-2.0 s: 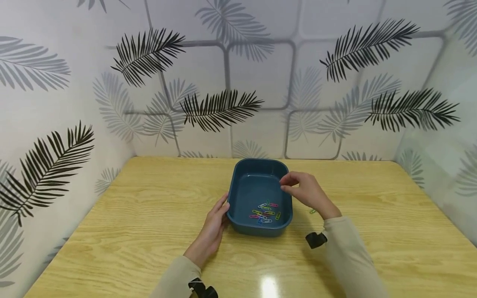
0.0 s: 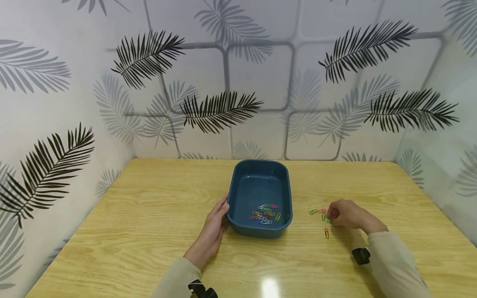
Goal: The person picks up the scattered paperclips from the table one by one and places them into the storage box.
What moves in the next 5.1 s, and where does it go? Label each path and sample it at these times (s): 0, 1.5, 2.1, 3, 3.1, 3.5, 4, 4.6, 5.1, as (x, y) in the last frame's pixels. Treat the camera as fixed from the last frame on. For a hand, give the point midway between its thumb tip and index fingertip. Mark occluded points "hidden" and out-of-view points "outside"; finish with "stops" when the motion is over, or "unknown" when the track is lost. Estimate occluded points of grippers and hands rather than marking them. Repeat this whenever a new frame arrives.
dark green paperclip: (329, 221) (277, 179) (272, 182) (268, 205) stops
right hand: (325, 215) (277, 178) (271, 182) (271, 181) (270, 181) (270, 183) (286, 186) (310, 207) (319, 223)

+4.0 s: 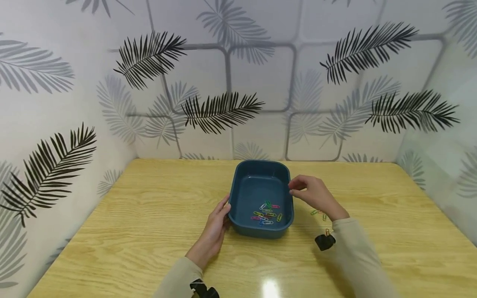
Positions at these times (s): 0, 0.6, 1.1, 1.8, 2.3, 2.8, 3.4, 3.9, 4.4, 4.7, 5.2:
red paperclip: (327, 233) (327, 233) (327, 233) (325, 235) (312, 217) (296, 190) (283, 181) (285, 183) (275, 210) stops
right hand: (287, 186) (311, 207) (320, 224) (320, 228) (307, 213) (293, 187) (281, 180) (283, 180) (284, 178) (283, 179) (297, 184)

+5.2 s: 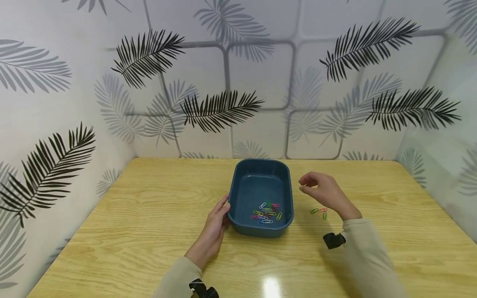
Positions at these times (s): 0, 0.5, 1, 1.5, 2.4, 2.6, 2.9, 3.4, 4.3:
coral pink paperclip: (323, 210) (323, 210) (321, 209) (320, 210) (321, 206) (322, 206) (321, 205) (316, 202) (304, 191)
right hand: (296, 183) (313, 199) (315, 206) (315, 208) (315, 203) (316, 202) (316, 202) (311, 196) (299, 186)

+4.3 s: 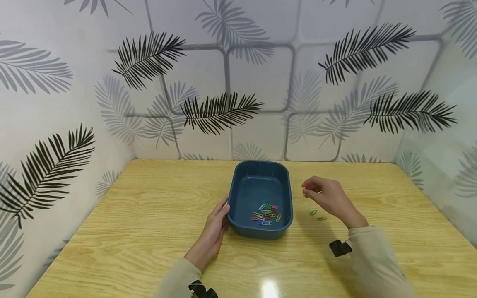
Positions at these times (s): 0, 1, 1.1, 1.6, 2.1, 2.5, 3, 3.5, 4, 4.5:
coral pink paperclip: (303, 192) (286, 197) (286, 198) (280, 219) stops
yellow-green paperclip: (321, 219) (321, 219) (321, 219) (321, 219) (321, 219) (321, 219) (320, 219) (320, 220) (319, 216) (317, 208)
right hand: (299, 188) (284, 192) (283, 192) (282, 193) (297, 188) (311, 204) (315, 214) (316, 215) (315, 211) (311, 203)

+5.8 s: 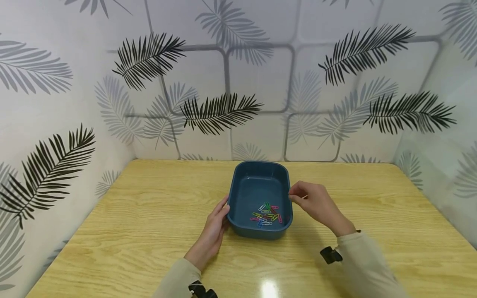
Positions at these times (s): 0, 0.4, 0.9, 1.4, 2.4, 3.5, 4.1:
yellow-green paperclip: (290, 198) (286, 198) (286, 199) (273, 216) stops
right hand: (287, 193) (283, 194) (283, 194) (284, 194) (291, 193) (310, 207) (307, 209)

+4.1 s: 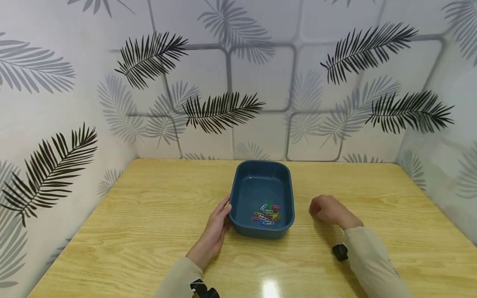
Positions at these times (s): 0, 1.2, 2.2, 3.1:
light green paperclip: (313, 214) (305, 190) (291, 193) (276, 216)
right hand: (309, 208) (301, 184) (288, 187) unknown

